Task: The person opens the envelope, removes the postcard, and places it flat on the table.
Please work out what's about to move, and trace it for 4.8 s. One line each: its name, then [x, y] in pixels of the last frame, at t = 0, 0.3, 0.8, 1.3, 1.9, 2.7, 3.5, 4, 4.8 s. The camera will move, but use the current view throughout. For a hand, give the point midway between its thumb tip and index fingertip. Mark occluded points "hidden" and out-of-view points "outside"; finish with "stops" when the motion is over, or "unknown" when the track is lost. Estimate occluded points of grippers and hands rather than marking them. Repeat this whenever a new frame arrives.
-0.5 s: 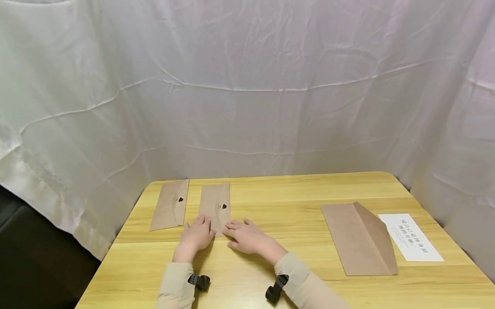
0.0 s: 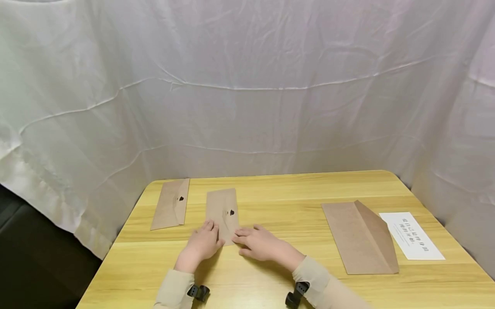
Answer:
brown paper envelope: [223, 215] [228, 222] [238, 231] [248, 239] stops
left hand: [222, 232] [227, 240] [236, 249] [243, 252] stops
right hand: [237, 245] [244, 253] [257, 266] [267, 276] [262, 274] [259, 268] [276, 253] [278, 256] [272, 237]

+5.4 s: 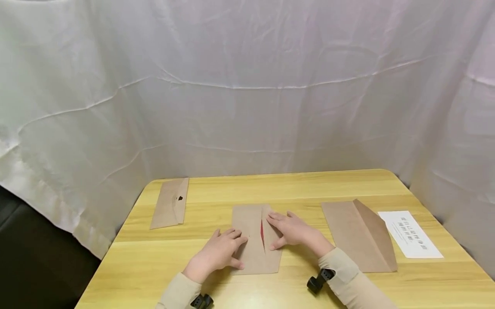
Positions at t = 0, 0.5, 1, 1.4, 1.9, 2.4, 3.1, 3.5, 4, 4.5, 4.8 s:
red postcard with white characters: [262, 233] [262, 233] [262, 233] [262, 233] [262, 233] [261, 229] [262, 229] [264, 232] [268, 233] [271, 232] [273, 232]
left hand: [247, 253] [265, 266] [271, 273] [271, 272] [269, 267] stops

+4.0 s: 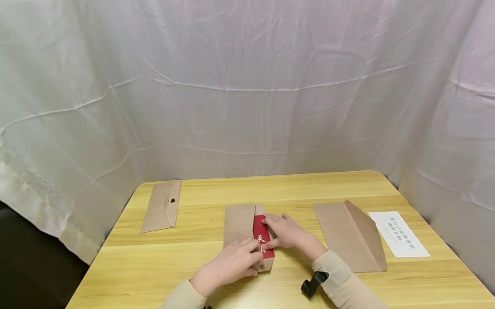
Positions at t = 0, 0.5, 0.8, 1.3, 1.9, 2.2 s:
red postcard with white characters: [261, 235] [265, 234] [267, 234] [268, 235] [268, 234] [271, 231]
right hand: [264, 234] [268, 230] [271, 229] [273, 221] [274, 219] [278, 217]

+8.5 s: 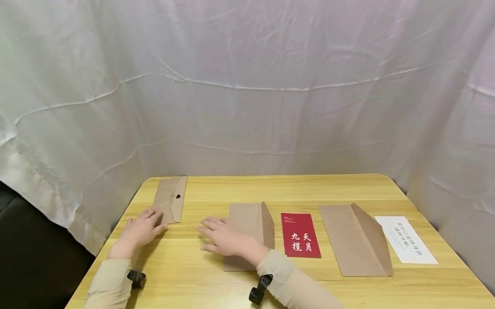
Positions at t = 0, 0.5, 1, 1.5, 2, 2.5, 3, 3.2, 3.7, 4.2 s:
brown paper envelope: [169, 200] [169, 200] [169, 205] [169, 212] [167, 219] [165, 228] [165, 233] stops
left hand: [167, 218] [165, 221] [164, 225] [163, 234] [163, 242] [160, 241] [158, 245] stops
right hand: [200, 238] [188, 233] [180, 231] [175, 241] [175, 251] [173, 265] [168, 274] [166, 273] [158, 266] [161, 266]

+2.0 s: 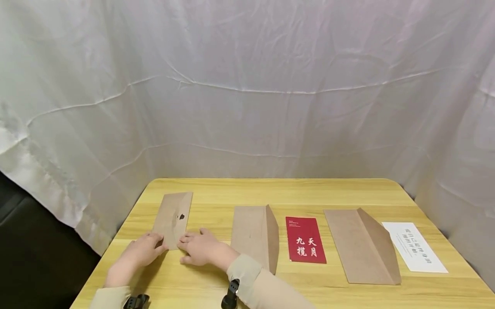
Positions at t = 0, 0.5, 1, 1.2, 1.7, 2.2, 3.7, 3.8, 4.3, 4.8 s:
brown paper envelope: [172, 221] [170, 230] [170, 235] stops
right hand: [179, 253] [177, 267] [172, 276] [170, 274] [161, 268] [164, 267] [180, 255] [182, 251] [187, 237] [189, 235]

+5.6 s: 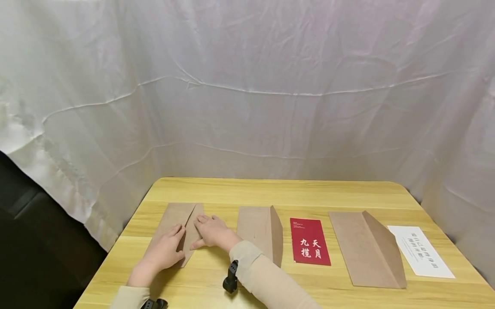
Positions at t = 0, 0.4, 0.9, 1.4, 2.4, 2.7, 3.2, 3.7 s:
left hand: [185, 240] [184, 240] [183, 239] [179, 233] stops

